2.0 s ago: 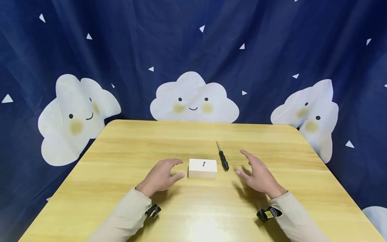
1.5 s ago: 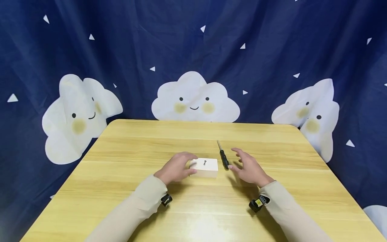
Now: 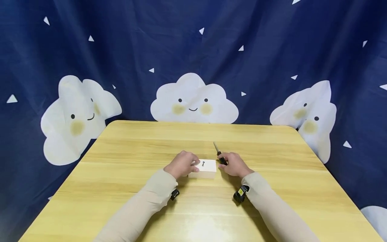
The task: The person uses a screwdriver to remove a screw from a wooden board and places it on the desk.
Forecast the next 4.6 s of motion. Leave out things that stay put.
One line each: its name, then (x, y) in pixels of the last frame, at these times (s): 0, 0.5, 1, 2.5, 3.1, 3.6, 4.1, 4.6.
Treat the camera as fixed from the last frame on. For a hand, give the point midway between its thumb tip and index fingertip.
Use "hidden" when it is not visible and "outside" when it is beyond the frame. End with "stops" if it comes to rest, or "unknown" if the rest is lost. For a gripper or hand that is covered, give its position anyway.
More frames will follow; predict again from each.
black-handled screwdriver: (220, 155) (220, 154) (220, 153) (227, 147) (229, 144) (227, 143) (224, 143) (219, 144)
right hand: (217, 162) (222, 161) (221, 160) (232, 140) (236, 133) (234, 131) (231, 131) (227, 131)

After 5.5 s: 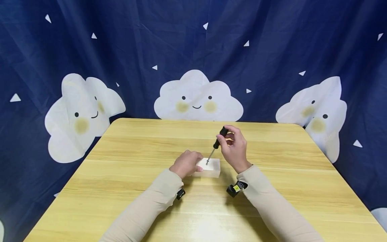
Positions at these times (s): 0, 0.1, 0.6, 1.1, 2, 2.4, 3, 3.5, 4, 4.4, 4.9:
right hand: (221, 132) (220, 132) (215, 133) (217, 136) (215, 133) (216, 136) (215, 134) (217, 133) (212, 132) stops

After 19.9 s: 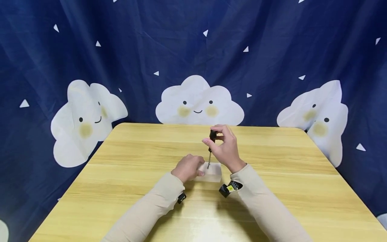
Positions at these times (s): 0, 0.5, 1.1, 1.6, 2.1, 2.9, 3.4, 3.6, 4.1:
right hand: (207, 134) (213, 132) (215, 132) (213, 133) (208, 133) (209, 132) (216, 131) stops

